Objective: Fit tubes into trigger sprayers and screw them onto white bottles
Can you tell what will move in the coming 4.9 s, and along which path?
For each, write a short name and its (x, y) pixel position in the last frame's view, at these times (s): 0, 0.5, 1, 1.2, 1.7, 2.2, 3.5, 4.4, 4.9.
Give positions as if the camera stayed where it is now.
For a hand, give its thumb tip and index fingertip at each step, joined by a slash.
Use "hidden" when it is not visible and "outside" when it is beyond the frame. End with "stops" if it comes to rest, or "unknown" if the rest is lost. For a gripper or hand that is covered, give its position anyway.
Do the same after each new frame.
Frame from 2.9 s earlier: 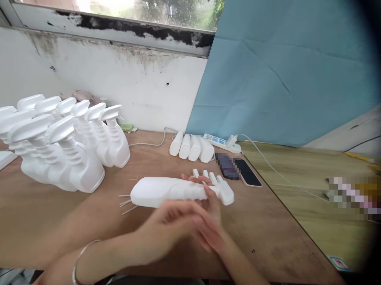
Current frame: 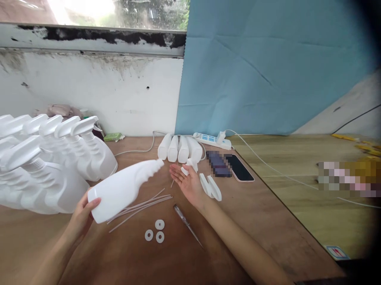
white plastic bottle: (121, 191) (138, 149) (155, 143) stops
white trigger sprayer: (190, 166) (161, 180) (163, 183) (163, 182) (156, 193) (136, 201) (142, 209) (147, 196) (182, 184)
clear-handled screwdriver: (186, 223) (186, 223) (186, 223) (186, 223) (181, 219) (178, 215) (169, 212) (180, 225) (225, 229)
thin plastic dip tube: (173, 181) (164, 186) (156, 191) stops
white ring gasket: hidden hidden hidden hidden hidden (145, 203) (154, 218) (155, 240) (155, 240)
left hand: (103, 195)/(103, 187) (137, 154)/(125, 149) (155, 144)/(149, 142) (157, 145)/(153, 141) (157, 157)/(158, 151) (143, 196)/(149, 191) (153, 203)/(149, 210) (153, 207)/(159, 202) (183, 197)/(185, 177)
right hand: (183, 165)/(176, 165) (156, 187)/(160, 192) (157, 191)/(162, 197) (156, 189)/(156, 192) (153, 207)/(155, 204) (178, 225)/(186, 220) (162, 214)/(166, 216) (171, 228)/(176, 229) (216, 212)/(214, 226)

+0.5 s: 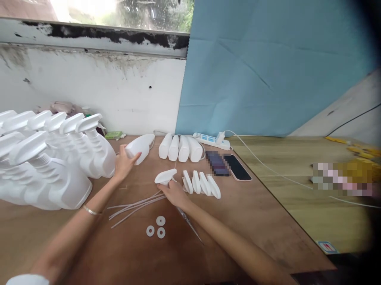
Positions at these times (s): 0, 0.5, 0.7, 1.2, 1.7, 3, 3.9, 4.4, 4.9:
white plastic bottle: (140, 147) (156, 142) stops
white trigger sprayer: (166, 177) (167, 180) (167, 179) (160, 190) (146, 195) (151, 207) (153, 193) (182, 181) (188, 179)
clear-handled screwdriver: (189, 224) (189, 224) (189, 224) (184, 216) (180, 211) (174, 207) (184, 219) (226, 223) (232, 186)
thin plastic dip tube: (168, 182) (159, 187) stops
white ring gasket: hidden hidden hidden hidden (148, 200) (156, 214) (157, 236) stops
left hand: (139, 152)/(128, 147) (157, 143)/(151, 141) (159, 143)/(155, 140) (160, 155)/(161, 149) (147, 192)/(153, 187) (156, 200)/(152, 206) (156, 203)/(162, 199) (185, 194)/(186, 176) (190, 194)/(190, 174)
right hand: (159, 184)/(162, 189) (160, 188)/(164, 194) (158, 186)/(159, 189) (157, 203)/(158, 201) (180, 221)/(188, 216) (165, 210)/(170, 211) (174, 223)/(179, 224) (216, 208)/(214, 222) (218, 193)/(218, 180)

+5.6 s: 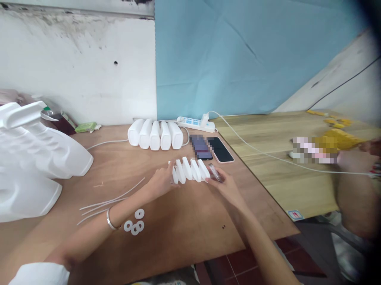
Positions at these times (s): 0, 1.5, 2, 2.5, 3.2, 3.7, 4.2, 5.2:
white trigger sprayer: (173, 172) (163, 174) stops
white plastic bottle: (70, 154) (91, 173) (112, 205) (123, 220) (105, 224) (73, 153) (117, 132) (87, 132)
white trigger sprayer: (24, 115) (70, 129) (154, 196) (173, 188) (171, 191) (216, 199) (193, 204) (135, 205)
clear-handled screwdriver: (214, 172) (110, 241) stops
thin plastic dip tube: hidden hidden hidden hidden hidden (175, 181) (152, 199) (113, 217)
left hand: (180, 185)/(177, 162) (87, 190)/(79, 197) (93, 227)/(87, 209) (88, 217)/(112, 203) (68, 215)/(92, 211) (61, 165)/(62, 160) (124, 139)/(113, 136) (114, 169)/(117, 166)
right hand: (206, 178)/(207, 169) (142, 212)/(141, 192) (167, 180)/(158, 183) (184, 172)/(177, 185) (185, 174)/(174, 185) (230, 182)/(218, 188) (210, 187)/(199, 196) (155, 196)/(149, 203)

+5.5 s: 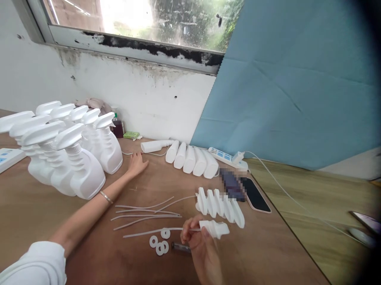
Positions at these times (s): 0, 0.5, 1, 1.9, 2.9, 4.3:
white plastic bottle: (154, 146) (154, 146) (154, 146) (154, 146) (156, 143) (164, 149)
thin plastic dip tube: (160, 231) (162, 228) (163, 228) (165, 228) (166, 231) (156, 238)
left hand: (147, 160)/(144, 155) (162, 161)/(164, 160) (160, 161)/(160, 157) (156, 156)/(156, 151) (148, 144)/(144, 144) (166, 161)/(161, 145)
right hand: (203, 225)/(194, 228) (206, 223)/(197, 227) (204, 223)/(197, 227) (207, 223)/(200, 228) (209, 225)/(201, 230) (194, 227)/(192, 225)

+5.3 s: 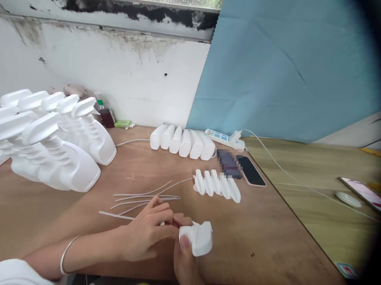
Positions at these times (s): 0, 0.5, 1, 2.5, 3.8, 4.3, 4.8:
white trigger sprayer: (209, 235) (211, 253) (224, 264) (254, 233) (152, 193) stops
clear-handled screwdriver: (181, 227) (181, 227) (181, 227) (181, 227) (189, 205) (164, 215) (166, 213)
thin plastic dip tube: (134, 219) (138, 231) (140, 244) (164, 178) hidden hidden hidden
left hand: (166, 240)/(180, 238) (183, 272)/(193, 257) (175, 267)/(199, 273) (176, 177)/(173, 179) (156, 181)/(162, 186) (155, 181)/(158, 191) (153, 179)/(156, 192)

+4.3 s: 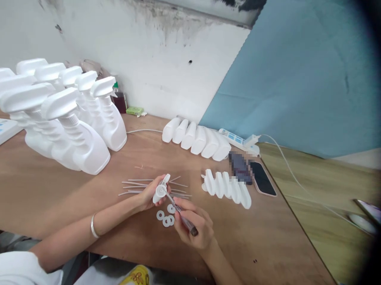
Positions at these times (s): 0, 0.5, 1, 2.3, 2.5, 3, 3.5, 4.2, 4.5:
white trigger sprayer: (161, 189) (161, 189) (163, 194) (160, 176) (163, 176) (165, 184) (248, 229) (254, 225) (259, 237)
clear-handled screwdriver: (182, 216) (182, 212) (193, 200) (183, 210) (180, 196) (185, 202) (189, 208) stops
white ring gasket: (161, 191) (162, 189) (164, 195) (167, 206) stops
left hand: (166, 177)/(169, 187) (165, 174)/(167, 188) (168, 180)/(167, 192) (157, 185)/(157, 175) (166, 188)/(160, 174) (172, 194)/(162, 184) (175, 201)/(174, 194) (171, 202)/(168, 184) (170, 197)/(168, 186)
right hand: (177, 218)/(178, 217) (175, 210)/(177, 212) (189, 199)/(200, 196) (174, 197)/(177, 192) (177, 197)/(179, 190) (165, 212)/(165, 197) (255, 251)/(271, 243) (260, 240)/(271, 235) (241, 244)/(295, 251)

